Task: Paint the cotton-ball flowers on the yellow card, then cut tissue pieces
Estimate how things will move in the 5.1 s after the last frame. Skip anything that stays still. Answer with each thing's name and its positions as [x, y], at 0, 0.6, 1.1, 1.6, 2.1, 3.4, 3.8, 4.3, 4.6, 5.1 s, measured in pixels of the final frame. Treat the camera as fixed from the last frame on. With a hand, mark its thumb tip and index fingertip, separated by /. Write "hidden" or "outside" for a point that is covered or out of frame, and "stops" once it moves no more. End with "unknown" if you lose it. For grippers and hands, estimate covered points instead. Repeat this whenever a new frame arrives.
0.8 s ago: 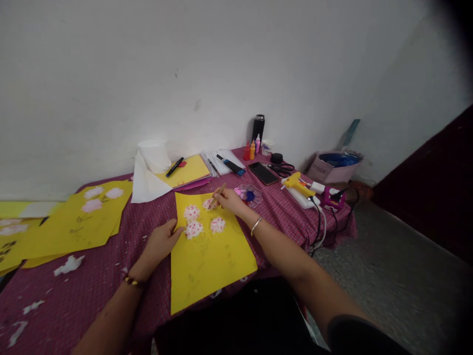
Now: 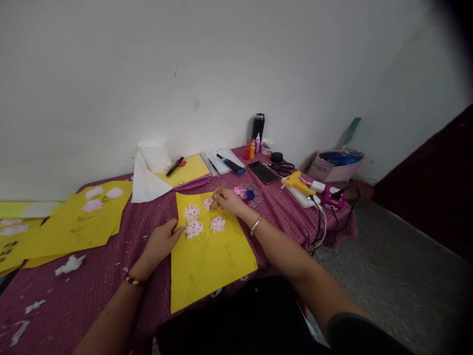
wooden craft stick: [217, 196] [216, 197] [218, 195] [215, 198] [216, 197] [200, 213] [199, 211] [199, 220] [198, 223] [208, 207]
right hand: [215, 196]/[213, 200] [214, 196]/[213, 201] [214, 195]/[213, 200] [213, 198]/[211, 202] [214, 198]/[213, 202] [200, 216]/[196, 219] [200, 216]/[194, 219] [195, 221]/[192, 228] [196, 225]/[193, 233] [202, 211]/[203, 218]

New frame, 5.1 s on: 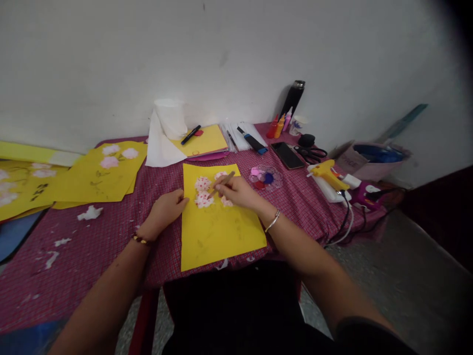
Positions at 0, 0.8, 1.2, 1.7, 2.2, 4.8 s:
wooden craft stick: [223, 182] [238, 182] [238, 182] [237, 182] [236, 178] [230, 175]
yellow card with four dotted flowers: [218, 216] [217, 214] [217, 214] [217, 214] [217, 214] [129, 157]
left hand: [187, 199]/[181, 204] [187, 200]/[182, 204] [187, 200]/[181, 204] [188, 200]/[181, 205] [187, 200]/[181, 204] [137, 149]/[140, 166]
right hand: [216, 186]/[216, 193] [231, 176]/[235, 182] [231, 177]/[235, 183] [231, 177]/[234, 182] [230, 175]/[234, 181] [226, 173]/[221, 179]

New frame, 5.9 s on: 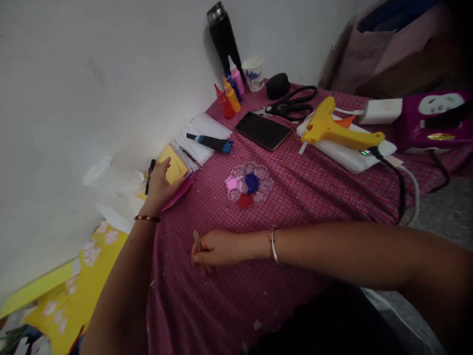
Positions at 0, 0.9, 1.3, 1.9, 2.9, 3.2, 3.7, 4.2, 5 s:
left hand: [184, 179]/[170, 159] [144, 191]/[146, 192] [169, 177]/[170, 175] [187, 178]/[175, 158] unknown

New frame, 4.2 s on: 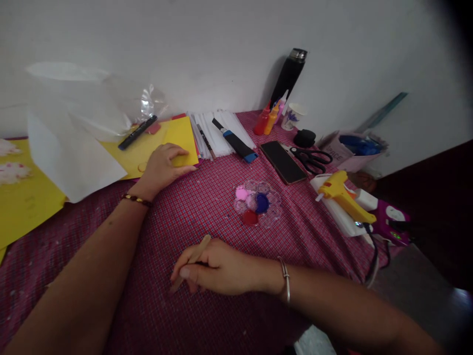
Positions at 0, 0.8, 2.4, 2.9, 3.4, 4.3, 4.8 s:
wooden craft stick: [191, 262] [190, 263] [181, 137] [174, 143] [197, 117] [184, 100] [261, 118]
blank yellow sheet: hidden hidden [144, 140] [143, 147] [159, 145] [175, 138] [202, 125]
left hand: [194, 165]/[189, 157] [193, 164]/[187, 157] [177, 163]/[166, 168] [157, 137]/[158, 151] [166, 148]/[161, 154] [115, 131]/[126, 142] [97, 109]/[105, 126]
right hand: [180, 274]/[175, 291] [180, 273]/[174, 290] [183, 143]/[185, 152] [178, 149]/[176, 154] [190, 122]/[192, 127] [193, 117]/[193, 121] [241, 140]/[245, 141]

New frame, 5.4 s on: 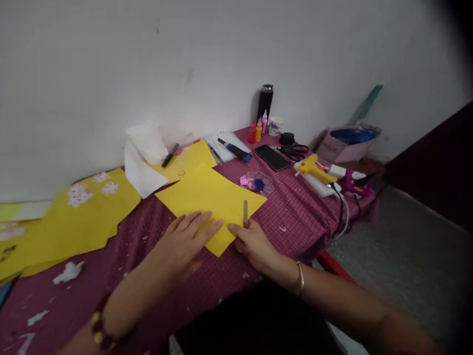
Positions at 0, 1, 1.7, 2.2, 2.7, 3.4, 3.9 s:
wooden craft stick: [245, 217] [298, 192] [267, 165] [267, 174] [268, 182] stops
blank yellow sheet: [211, 204] [216, 232] [214, 220] [214, 220] [215, 233] stops
left hand: [199, 249]/[221, 220] [192, 264]/[211, 256] [196, 258]/[210, 241] [193, 256]/[210, 247] [203, 267]/[214, 260] [223, 258]/[220, 229] [208, 203]/[193, 194]
right hand: [227, 225]/[230, 226] [294, 190]/[289, 192] [273, 178]/[263, 173] [261, 183]/[251, 180] [206, 230]/[197, 200] [215, 216]/[205, 203] [214, 213]/[209, 201]

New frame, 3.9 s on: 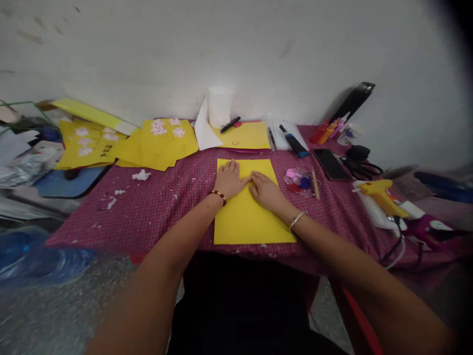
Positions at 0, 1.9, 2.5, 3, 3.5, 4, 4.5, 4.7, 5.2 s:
white cotton scrap: [141, 176] hidden hidden hidden hidden hidden hidden [173, 168] [165, 172]
left hand: [249, 175]/[238, 163] [122, 179]/[110, 171] [104, 169]/[102, 181] [145, 164]/[141, 169] [202, 172]/[197, 173] [180, 183]/[173, 188] [171, 164]/[163, 170] [179, 172]/[172, 167] [199, 190]/[196, 173]

